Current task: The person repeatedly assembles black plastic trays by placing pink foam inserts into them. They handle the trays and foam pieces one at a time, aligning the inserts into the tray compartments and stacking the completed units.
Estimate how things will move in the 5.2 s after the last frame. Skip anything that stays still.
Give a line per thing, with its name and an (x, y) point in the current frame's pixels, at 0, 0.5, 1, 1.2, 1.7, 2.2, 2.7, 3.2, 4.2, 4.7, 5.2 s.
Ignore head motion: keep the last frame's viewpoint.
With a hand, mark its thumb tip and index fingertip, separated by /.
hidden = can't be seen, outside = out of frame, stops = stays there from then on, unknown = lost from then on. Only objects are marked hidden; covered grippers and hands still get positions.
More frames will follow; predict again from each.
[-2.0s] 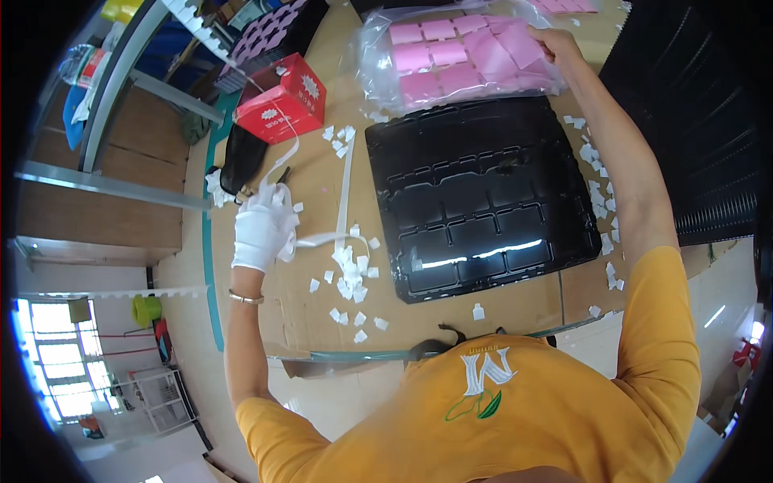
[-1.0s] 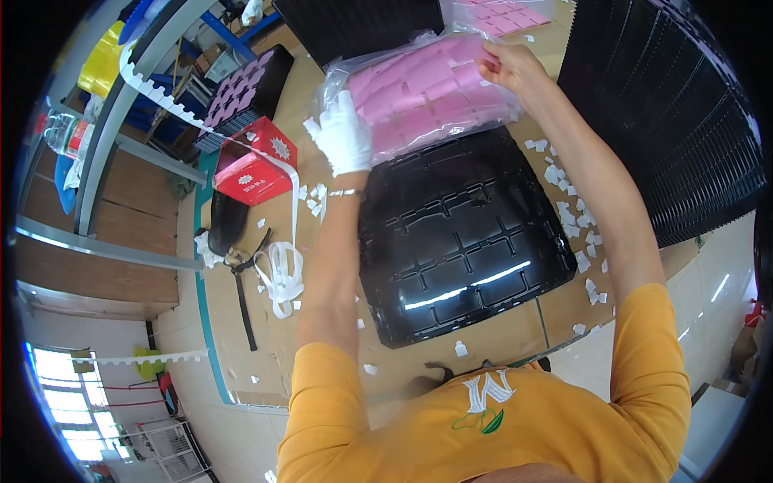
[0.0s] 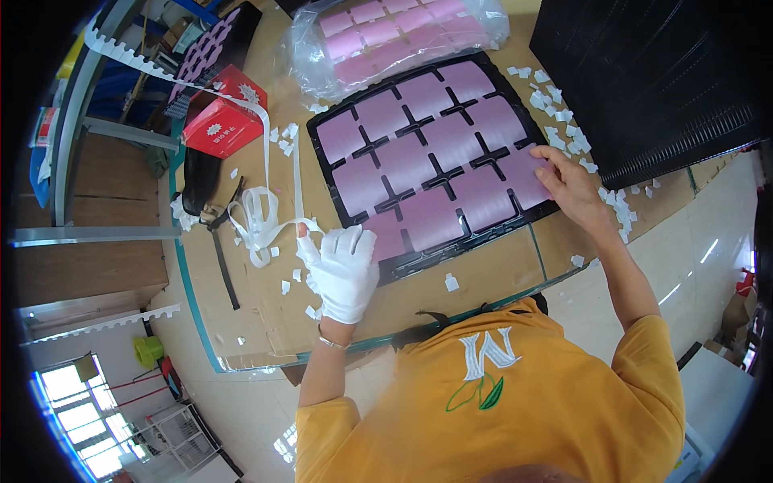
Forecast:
left hand: (362, 249)/(370, 236) (363, 245)/(373, 232) (360, 245)/(371, 232) (362, 242)/(372, 231) (369, 300)/(341, 267) (416, 278)/(395, 238) (420, 272)/(400, 230) (370, 229)/(345, 191) (356, 153)/(332, 139) (365, 196)/(344, 170) (375, 263)/(362, 242)
right hand: (540, 170)/(534, 153) (539, 168)/(536, 149) (540, 170)/(538, 148) (541, 171)/(540, 148) (580, 164)/(589, 148) (524, 237)/(531, 188) (514, 231)/(521, 182) (510, 150)/(513, 116) (470, 98)/(476, 70) (528, 134)/(525, 97) (534, 202)/(544, 169)

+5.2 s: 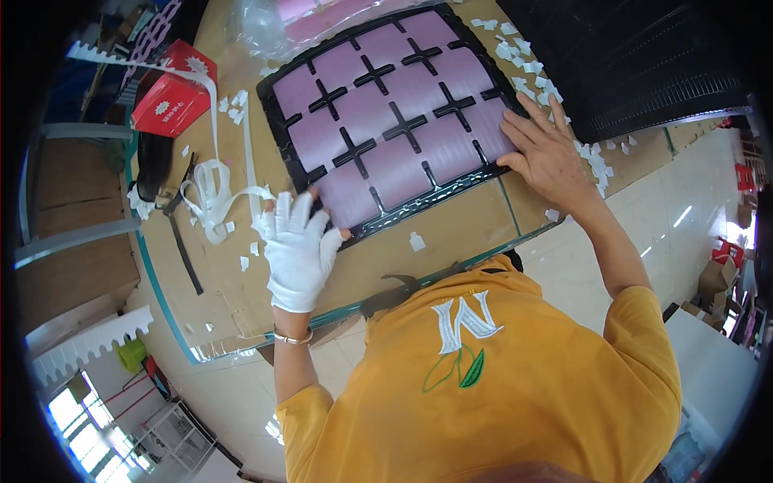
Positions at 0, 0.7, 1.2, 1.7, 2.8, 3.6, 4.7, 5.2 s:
long strip of white adhesive tabs: (203, 80) (203, 80) (203, 80) (203, 80) (203, 80) (203, 80) (197, 83) (162, 120)
small white adhesive tab: hidden hidden hidden hidden hidden hidden (192, 99) (294, 112)
left hand: (335, 226)/(320, 205) (320, 232)/(315, 232) (282, 296)/(281, 284) outside unknown
right hand: (505, 155)/(515, 121) (550, 120)/(547, 116) (626, 160)/(616, 135) unknown

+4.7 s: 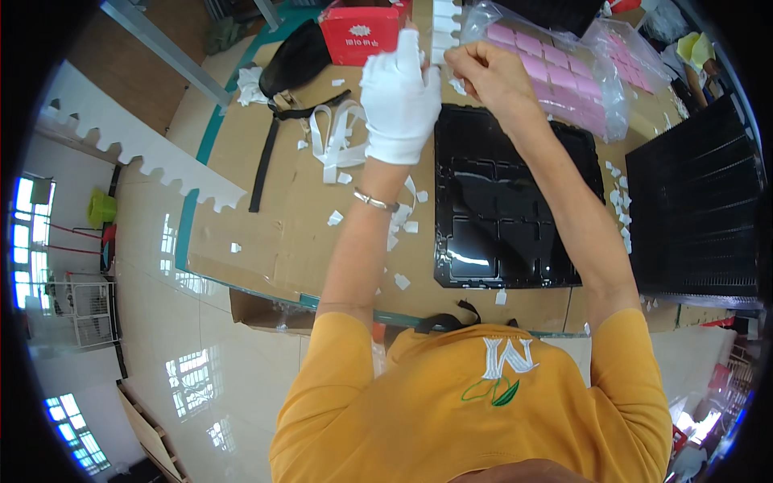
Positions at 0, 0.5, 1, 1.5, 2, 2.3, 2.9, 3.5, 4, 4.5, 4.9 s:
long strip of white adhesive tabs: (442, 48) (383, 39) (407, 45) (416, 35) (411, 32) (409, 30) (404, 27) (353, 17) (346, 24) (383, 35) (400, 19)
small white adhesive tab: (444, 58) (466, 134) stops
small white adhesive tab: hidden hidden hidden (421, 44) (467, 253) (462, 247) stops
small white adhesive tab: hidden hidden hidden hidden hidden hidden (404, 29) (591, 140) (581, 155) stops
left hand: (426, 66)/(414, 32) (399, 57)/(383, 38) (415, 67)/(407, 55) (423, 62)/(423, 50) (387, 40)/(386, 25) (386, 28)/(395, 36) (400, 50)/(407, 46) (370, 43)/(361, 32) (366, 42)/(369, 41) (388, 49)/(390, 49) (375, 54)/(368, 40)
right hand: (446, 55)/(451, 67) (468, 133)/(474, 129) (451, 95)/(454, 87) (422, 39)/(425, 48) (477, 242)/(479, 241) (469, 239)/(467, 232) (407, 27)/(415, 34) (590, 142)/(592, 137) (580, 154)/(585, 150) (420, 15)/(424, 24) (413, 7)/(419, 23)

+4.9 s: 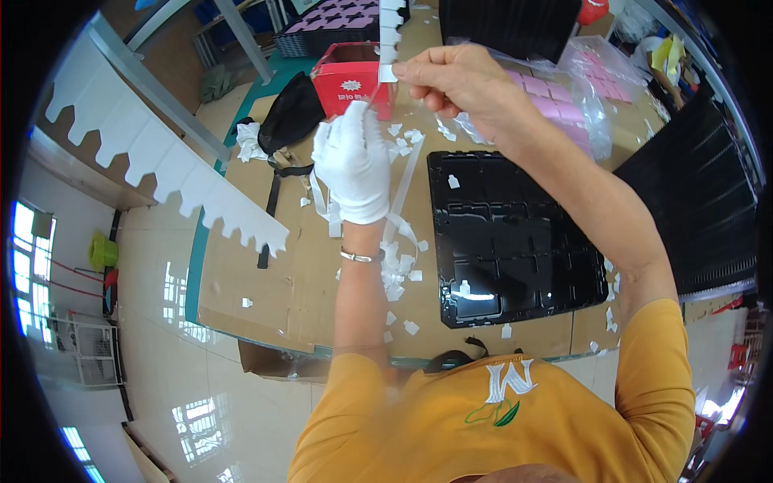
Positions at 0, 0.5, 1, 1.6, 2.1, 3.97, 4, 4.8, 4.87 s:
long strip of white adhesive tabs: (384, 75) (400, 96) (400, 96) (400, 96) (384, 57) (386, 74) (382, 76) (409, 76) (410, 77)
small white adhesive tab: (388, 74) (604, 263) (584, 265) hidden hidden hidden hidden hidden hidden
left hand: (366, 116)/(358, 103) (363, 104)/(338, 89) (404, 249)/(404, 229) (380, 192)/(366, 171) (392, 75)/(384, 60) (385, 114)/(374, 91) (382, 116)/(371, 93) (421, 138)/(406, 93) (420, 138)/(406, 93)
right hand: (398, 71)/(404, 85) (608, 255)/(609, 253) (589, 267)/(595, 260) (598, 268)/(597, 263) (613, 209)/(608, 188) (513, 107)/(489, 69) (531, 117)/(507, 79) (466, 121)/(428, 77) (461, 121)/(423, 80)

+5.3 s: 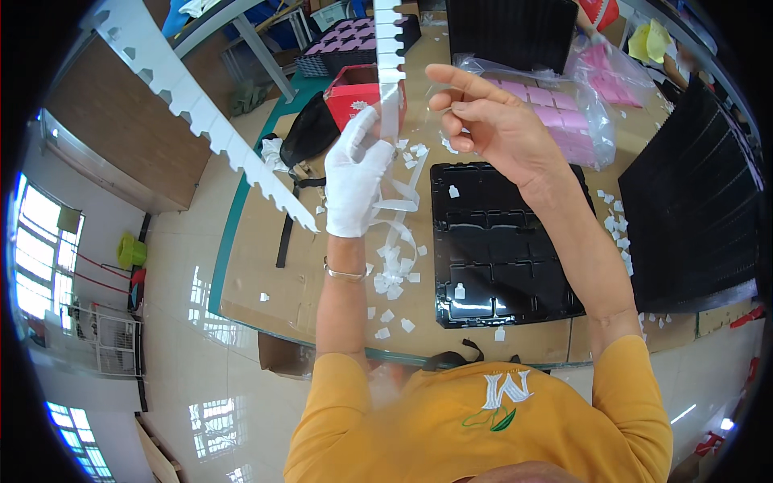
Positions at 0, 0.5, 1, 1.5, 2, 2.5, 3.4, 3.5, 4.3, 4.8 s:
long strip of white adhesive tabs: (389, 97) (407, 112) stops
left hand: (389, 144)/(379, 109) (345, 205)/(337, 189) (373, 233)/(363, 215) (400, 252)/(396, 241) (418, 232)/(418, 223) (447, 189)/(448, 180) (446, 186)/(444, 181) (446, 185)/(445, 181) (450, 188)/(448, 183) (439, 192)/(433, 169)
right hand: (465, 113)/(432, 79) (613, 287)/(616, 263) (575, 311)/(585, 290) (601, 289)/(609, 277) (592, 317)/(601, 309) (598, 252)/(603, 246) (601, 270)/(606, 264) (601, 269)/(605, 263) (592, 262)/(596, 255) (475, 180)/(474, 176)

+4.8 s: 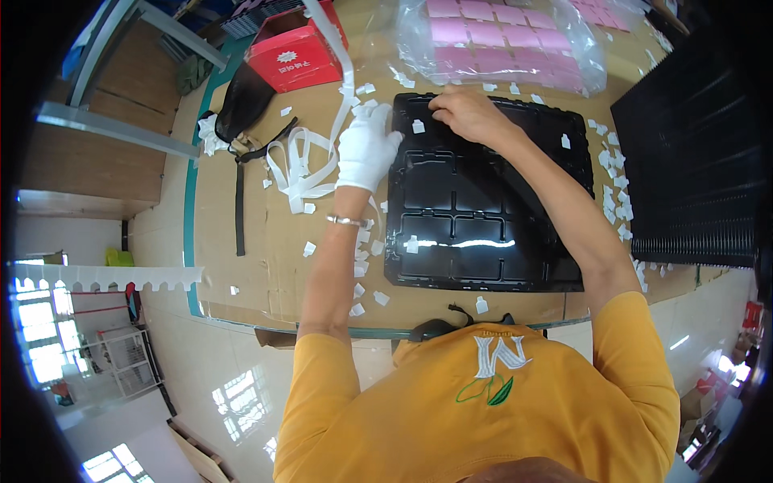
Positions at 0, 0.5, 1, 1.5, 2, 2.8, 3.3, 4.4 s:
small white adhesive tab: (418, 126) (417, 128) (419, 128) (519, 140) hidden hidden hidden hidden
left hand: (396, 135)/(385, 110) (402, 154)/(391, 129) (404, 152)/(393, 128) (403, 151)/(394, 126) (391, 155)/(383, 128) stops
right hand: (438, 116)/(437, 110) (433, 122)/(426, 117) (429, 117)/(431, 115) (548, 133)/(546, 131) (577, 135)/(567, 130) (572, 141)/(570, 137) (573, 146)/(570, 140) (573, 143)/(576, 144)

